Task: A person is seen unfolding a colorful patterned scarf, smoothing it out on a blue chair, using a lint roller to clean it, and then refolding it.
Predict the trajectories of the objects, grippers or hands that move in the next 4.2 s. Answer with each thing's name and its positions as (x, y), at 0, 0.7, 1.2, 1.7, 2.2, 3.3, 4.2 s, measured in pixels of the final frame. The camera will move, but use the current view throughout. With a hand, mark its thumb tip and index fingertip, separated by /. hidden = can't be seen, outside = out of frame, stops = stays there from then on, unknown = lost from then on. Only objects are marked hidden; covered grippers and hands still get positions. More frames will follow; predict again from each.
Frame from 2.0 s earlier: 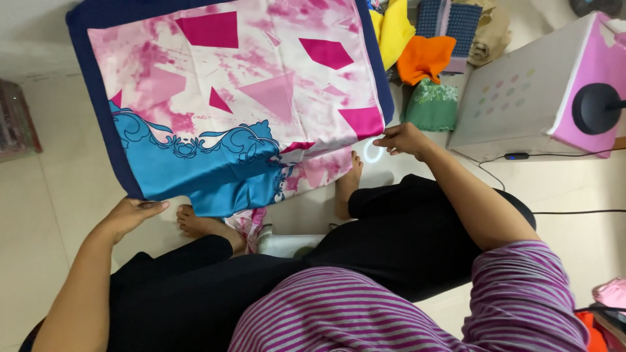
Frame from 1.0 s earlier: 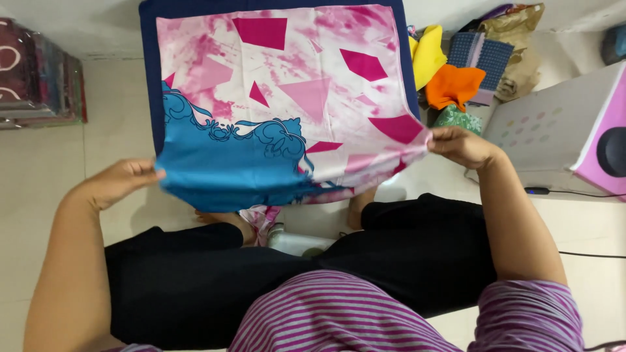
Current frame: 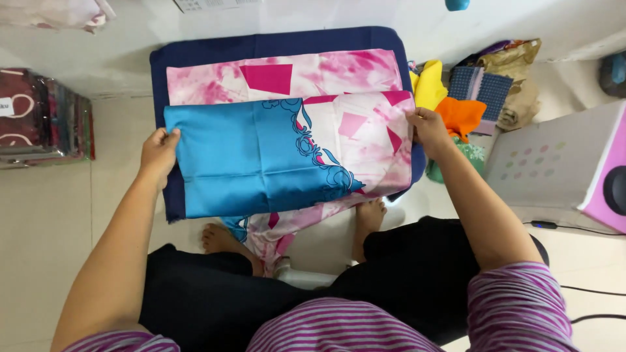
pink and blue patterned scarf: (289, 147) (289, 157) (281, 133) (285, 130) (288, 128) (284, 128) (284, 135)
left hand: (175, 132)/(177, 141) (150, 184)/(152, 184) (113, 71)/(106, 72) (164, 63)/(152, 58) (193, 61)/(181, 45) (192, 163)/(178, 183) (185, 200)/(173, 191)
right hand: (409, 114)/(409, 118) (444, 148)/(450, 155) (430, 46)/(438, 52) (394, 41)/(399, 44) (363, 44)/(366, 43) (400, 147)/(404, 155) (412, 170)/(411, 170)

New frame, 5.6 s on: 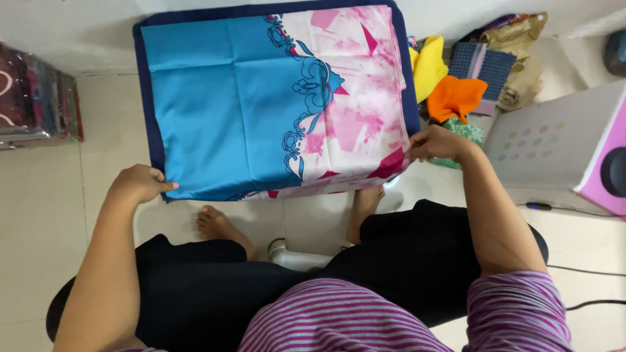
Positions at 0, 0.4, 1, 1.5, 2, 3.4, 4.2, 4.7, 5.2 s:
blue-handled lint roller: outside outside outside outside (311, 105) (231, 75) (264, 51) (350, 23) (415, 22)
left hand: (180, 186)/(164, 185) (242, 134)/(233, 110) (185, 111)/(162, 89) (99, 49)/(61, 23) (189, 161)/(166, 102) (198, 94)/(187, 70) stops
right hand: (405, 154)/(408, 160) (342, 111)/(339, 95) (397, 78)/(416, 53) outside (341, 112)/(331, 92) (254, 70)/(236, 69) (291, 47)/(268, 44) (371, 26)/(354, 15) (453, 23)/(429, 7)

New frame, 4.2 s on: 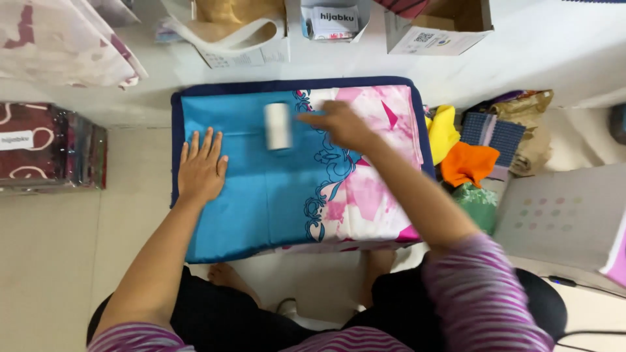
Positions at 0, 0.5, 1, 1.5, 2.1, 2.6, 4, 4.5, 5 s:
blue-handled lint roller: (294, 123) (373, 98) (440, 108) (466, 28) hidden hidden hidden (472, 67) hidden
left hand: (225, 156)/(220, 133) (225, 158)/(218, 135) (225, 154)/(218, 131) (223, 149)/(213, 123) (196, 241)/(170, 245) (200, 266)/(192, 267) (163, 104)/(161, 108) (190, 111)/(193, 116) (186, 127)/(177, 125)
right hand: (319, 119)/(298, 116) (393, 102)/(377, 93) (473, 111)/(450, 96) (494, 45)/(474, 30) (466, 198)/(456, 197) (419, 242)/(425, 244) (434, 102)/(437, 109) (414, 101)/(414, 107) (433, 118)/(431, 122)

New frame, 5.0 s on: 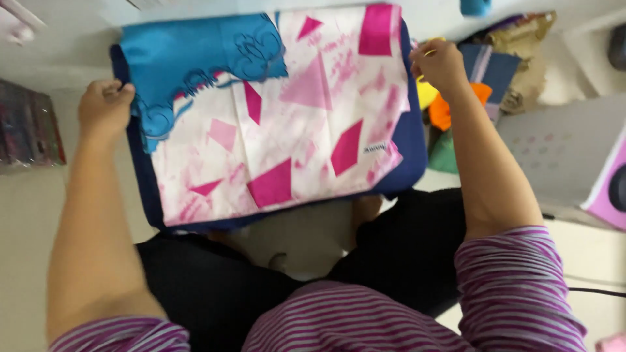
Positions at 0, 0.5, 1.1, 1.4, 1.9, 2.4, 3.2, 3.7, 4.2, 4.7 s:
pink and blue patterned scarf: (269, 115) (264, 114) (264, 111) (265, 110) (267, 112) (262, 110) (274, 101) (269, 73) (275, 85) (274, 107)
left hand: (129, 87)/(119, 85) (174, 203)/(156, 208) (163, 213)/(150, 211) (166, 207)/(159, 208) (173, 207)/(159, 207) (168, 209)/(158, 209) (155, 195)/(148, 193) (44, 98)/(25, 84) (139, 179)/(147, 174) (169, 207)/(164, 202)
right hand: (415, 56)/(413, 61) (386, 144)/(393, 151) (395, 155)/(401, 151) (397, 159)/(411, 141) (411, 171)/(416, 152) (407, 170)/(414, 155) (427, 153)/(439, 145) (487, 55)/(490, 64) (432, 138)/(430, 128) (413, 171)/(409, 166)

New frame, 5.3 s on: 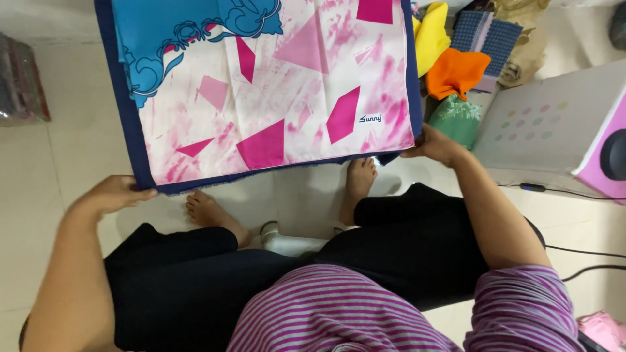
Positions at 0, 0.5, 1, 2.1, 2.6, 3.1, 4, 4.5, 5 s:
pink and blue patterned scarf: (266, 83) (266, 83) (266, 83) (266, 83) (266, 83) (266, 83) (275, 73) (274, 77) (278, 88)
navy blue cover cloth: (279, 170) (280, 177) (277, 173) (273, 171) (275, 164) outside stops
left hand: (159, 193)/(154, 185) (132, 200)/(132, 197) (136, 205)/(130, 196) (138, 199)/(134, 188) (137, 195)/(136, 188) (141, 13)/outside (146, 12)/outside (137, 14)/outside (151, 44)/(149, 34)
right hand: (401, 156)/(401, 127) (406, 166)/(400, 138) (397, 163)/(392, 146) (405, 173)/(409, 169) (412, 173)/(407, 172) (395, 12)/outside (379, 6)/outside (388, 8)/outside (392, 18)/(382, 11)

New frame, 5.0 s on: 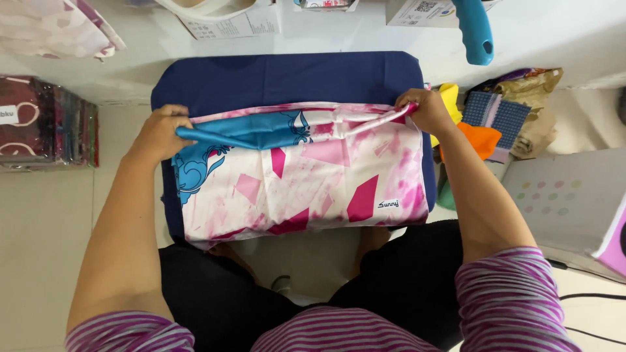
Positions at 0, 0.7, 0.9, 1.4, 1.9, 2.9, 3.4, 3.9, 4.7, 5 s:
pink and blue patterned scarf: (301, 168) (302, 166) (298, 159) (299, 165) (302, 156) (293, 150) stops
blue-handled lint roller: (471, 20) (471, 20) (471, 20) (471, 20) (471, 20) (471, 20) (456, 46) (413, 109) (364, 182) (440, 178)
left hand: (193, 140)/(192, 132) (174, 130)/(186, 115) (155, 118)/(167, 111) (177, 110)/(181, 94) (167, 80)/(163, 87) (237, 166)/(229, 141) (225, 215)/(218, 177) (197, 237)/(192, 185) (188, 242)/(185, 184) (185, 240)/(184, 184)
right hand: (406, 112)/(397, 108) (414, 108)/(406, 93) (438, 90)/(419, 84) (408, 90)/(393, 78) (397, 70)/(404, 74) (360, 143)/(361, 116) (568, 24)/(538, 23) unknown

